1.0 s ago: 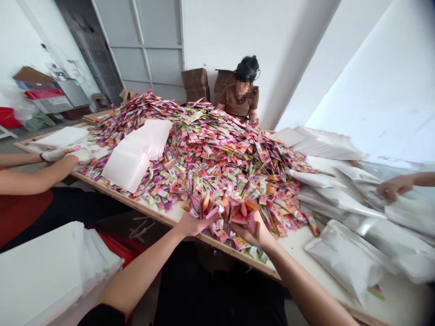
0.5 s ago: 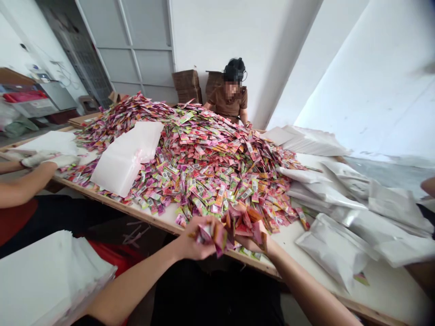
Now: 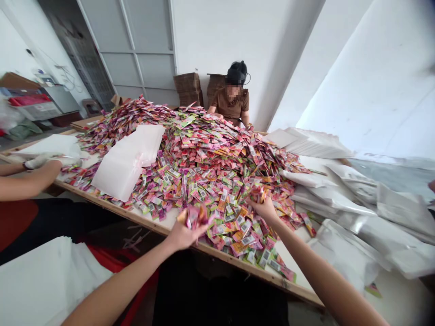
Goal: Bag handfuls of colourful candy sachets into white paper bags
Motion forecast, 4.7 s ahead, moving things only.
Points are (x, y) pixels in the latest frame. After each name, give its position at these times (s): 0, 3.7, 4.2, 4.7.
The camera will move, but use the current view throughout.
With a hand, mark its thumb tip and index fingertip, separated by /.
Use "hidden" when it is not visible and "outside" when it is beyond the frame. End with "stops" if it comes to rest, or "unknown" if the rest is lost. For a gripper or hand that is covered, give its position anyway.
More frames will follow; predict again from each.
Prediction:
white paper bag: (35, 283) (62, 286) (147, 198) (283, 225)
handful of colourful candy sachets: (228, 206) hidden hidden (315, 256)
left hand: (209, 212)/(206, 207) (76, 302)/outside (149, 223)/(153, 221) (283, 238)/(283, 242)

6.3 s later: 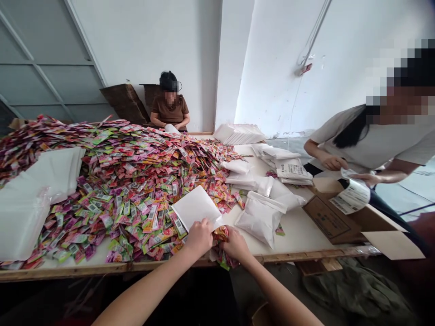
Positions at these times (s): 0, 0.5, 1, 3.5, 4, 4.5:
white paper bag: (198, 211) (225, 195) (226, 211) (221, 231) (222, 239) (215, 240)
handful of colourful candy sachets: (222, 244) (226, 240) (225, 254) hidden hidden hidden
left hand: (211, 233)/(214, 231) (210, 228)/(211, 223) (220, 252)/(230, 245) (213, 260)/(217, 255) (210, 253)/(215, 258) (193, 248)/(210, 244)
right hand: (224, 242)/(223, 234) (223, 231)/(223, 229) (228, 231)/(224, 235) (218, 254)/(212, 256) (224, 290)/(222, 295) (250, 275)/(244, 251)

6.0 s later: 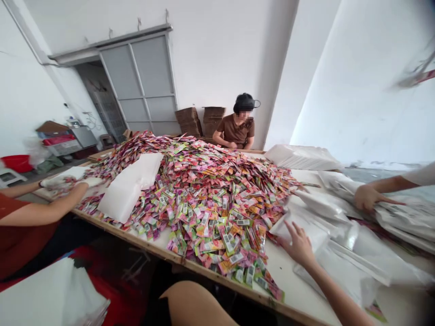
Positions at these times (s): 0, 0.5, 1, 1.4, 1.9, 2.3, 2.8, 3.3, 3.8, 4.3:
right hand: (281, 235)/(287, 222) (279, 244)/(278, 228) (251, 205)/(255, 193) (207, 180)/(207, 163) (215, 171)/(210, 164) (234, 221)/(233, 208) (237, 210)/(235, 209) (237, 206)/(237, 203) (230, 209)/(231, 213) (230, 218)/(232, 219)

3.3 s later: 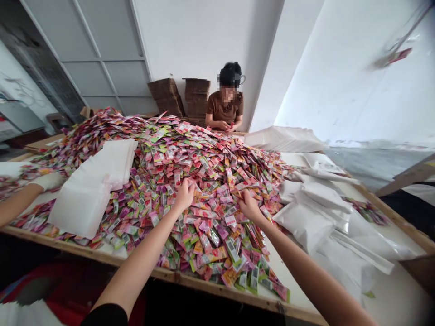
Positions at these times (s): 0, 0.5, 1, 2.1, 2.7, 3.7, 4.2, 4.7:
handful of colourful candy sachets: hidden hidden (229, 205) (225, 210) (226, 209) (222, 210) (242, 206) (247, 211)
left hand: (194, 184)/(194, 185) (202, 193)/(204, 191) (216, 211)/(219, 211) (214, 228)/(214, 217) (208, 209)/(203, 202) (216, 208)/(209, 206) (220, 204)/(217, 204) (230, 199)/(224, 199)
right hand: (239, 200)/(237, 195) (231, 205)/(231, 208) (231, 214)/(233, 214) (237, 209)/(234, 200) (241, 221)/(240, 214) (234, 217)/(233, 213) unknown

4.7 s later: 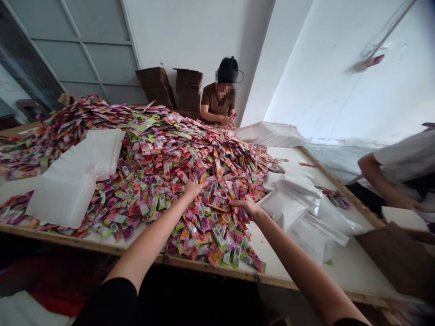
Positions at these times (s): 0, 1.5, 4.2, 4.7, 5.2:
handful of colourful candy sachets: (221, 193) (263, 225) (251, 207) (277, 202) (280, 214)
left hand: (207, 182)/(202, 183) (271, 238)/(264, 229) (241, 218)/(238, 211) (252, 200)/(245, 191) (248, 217)/(243, 210)
right hand: (229, 202)/(224, 203) (270, 275)/(257, 240) (263, 216)/(258, 208) (292, 219)/(298, 223) (298, 227)/(303, 231)

